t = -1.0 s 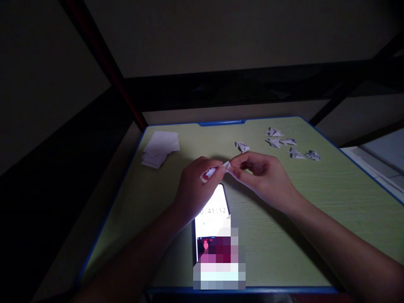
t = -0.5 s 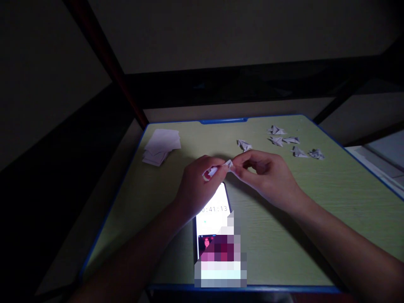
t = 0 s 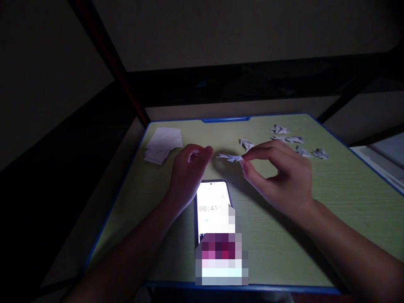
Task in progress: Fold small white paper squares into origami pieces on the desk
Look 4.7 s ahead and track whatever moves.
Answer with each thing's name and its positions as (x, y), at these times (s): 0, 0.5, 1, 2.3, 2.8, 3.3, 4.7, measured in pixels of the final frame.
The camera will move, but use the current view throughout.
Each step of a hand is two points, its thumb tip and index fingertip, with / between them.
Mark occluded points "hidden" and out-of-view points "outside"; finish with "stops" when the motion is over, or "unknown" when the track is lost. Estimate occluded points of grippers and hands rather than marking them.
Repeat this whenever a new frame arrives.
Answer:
white origami paper piece: (232, 158) (224, 161) (229, 168) (225, 165) stops
left hand: (212, 150)/(211, 160) (222, 160)/(221, 168) (224, 170)/(225, 171) (221, 164)/(216, 169) (218, 162)/(220, 165) (223, 166)/(222, 167) (225, 165)/(225, 167)
right hand: (244, 166)/(243, 165) (236, 175)/(233, 168) (236, 165)/(233, 158) (232, 166)/(230, 159) (230, 167)/(232, 159) (231, 166)/(233, 161) (234, 163)/(232, 164)

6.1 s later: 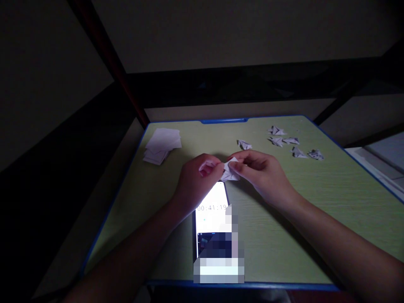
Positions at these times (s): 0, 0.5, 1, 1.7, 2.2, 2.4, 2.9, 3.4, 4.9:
white origami paper piece: (230, 170) (231, 172) (230, 172) (230, 173) (232, 176) (232, 175) (224, 167) (212, 158) (215, 159)
left hand: (222, 167)/(221, 169) (224, 169)/(222, 170) (225, 170)/(222, 173) (221, 169)/(222, 172) (224, 170)/(224, 172) (229, 172)/(227, 170) (219, 165)/(219, 170) (209, 155)/(210, 156) (210, 158)/(211, 159)
right hand: (230, 165)/(230, 164) (230, 167)/(232, 168) (230, 168)/(230, 168) (228, 169)/(225, 170) (229, 168)/(228, 169) (231, 167)/(228, 166) (243, 152)/(236, 154) (224, 217)/(216, 164) (224, 248)/(210, 173)

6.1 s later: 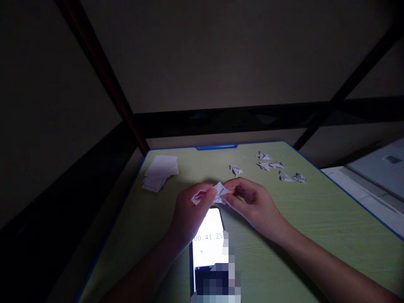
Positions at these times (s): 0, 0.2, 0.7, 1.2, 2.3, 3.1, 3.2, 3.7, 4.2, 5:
left hand: (215, 191)/(217, 190) (215, 192)/(217, 191) (210, 189)/(211, 186) (214, 194)/(215, 186) (213, 192)/(213, 195) (212, 192)/(213, 194) (212, 192)/(213, 194) (210, 194)/(214, 195) (212, 194)/(215, 192) (210, 189)/(209, 194)
right hand: (223, 195)/(223, 191) (226, 194)/(227, 187) (225, 192)/(229, 195) (223, 196)/(223, 196) (224, 191)/(225, 194) (226, 188)/(229, 194) (226, 188)/(229, 194) (226, 189)/(228, 193) (226, 190)/(228, 194) (228, 193)/(222, 186)

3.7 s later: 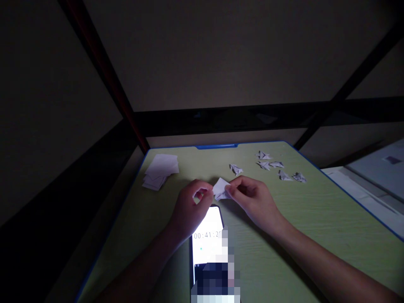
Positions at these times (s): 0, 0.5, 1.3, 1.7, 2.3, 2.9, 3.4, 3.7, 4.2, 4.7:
white origami paper piece: (221, 189) (221, 189) (216, 192) (218, 195) (221, 197) (221, 200) (218, 198) stops
left hand: (210, 193)/(214, 195) (212, 193)/(215, 191) (210, 188)/(209, 193) (213, 192)/(213, 195) (219, 196)/(219, 199) (219, 193)/(221, 199) (217, 193)/(218, 198) (216, 194)/(217, 188) (214, 193)/(214, 189) (213, 193)/(211, 190)
right hand: (226, 188)/(228, 193) (226, 189)/(227, 194) (228, 193)/(222, 186) (222, 196)/(219, 188) (224, 194)/(225, 198) (227, 195)/(220, 192) (226, 198)/(222, 195) (225, 197)/(223, 195) (227, 198)/(220, 196) (222, 196)/(221, 194)

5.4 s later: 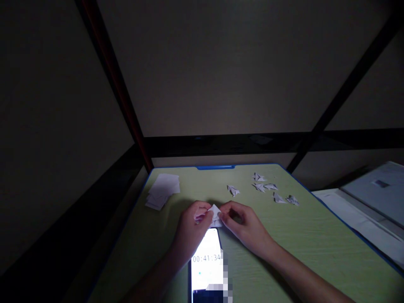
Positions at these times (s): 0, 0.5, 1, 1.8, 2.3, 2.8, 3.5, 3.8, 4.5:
left hand: (212, 212)/(212, 211) (212, 211)/(212, 210) (213, 212)/(213, 210) (218, 218)/(217, 225) (216, 215)/(217, 226) (217, 215)/(220, 222) (215, 211)/(213, 223) (214, 215)/(214, 218) (214, 214)/(214, 218)
right hand: (219, 215)/(219, 218) (219, 215)/(218, 216) (222, 217)/(216, 211) (221, 215)/(220, 213) (221, 217)/(219, 211) (217, 218)/(220, 215) (219, 219)/(219, 216) stops

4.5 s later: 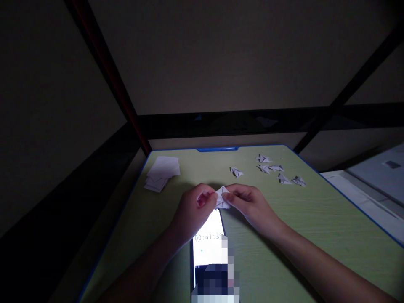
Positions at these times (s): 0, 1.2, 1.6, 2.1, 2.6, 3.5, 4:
right hand: (222, 197)/(218, 199) (221, 201)/(220, 202) (221, 200)/(221, 201) (219, 205)/(224, 207) stops

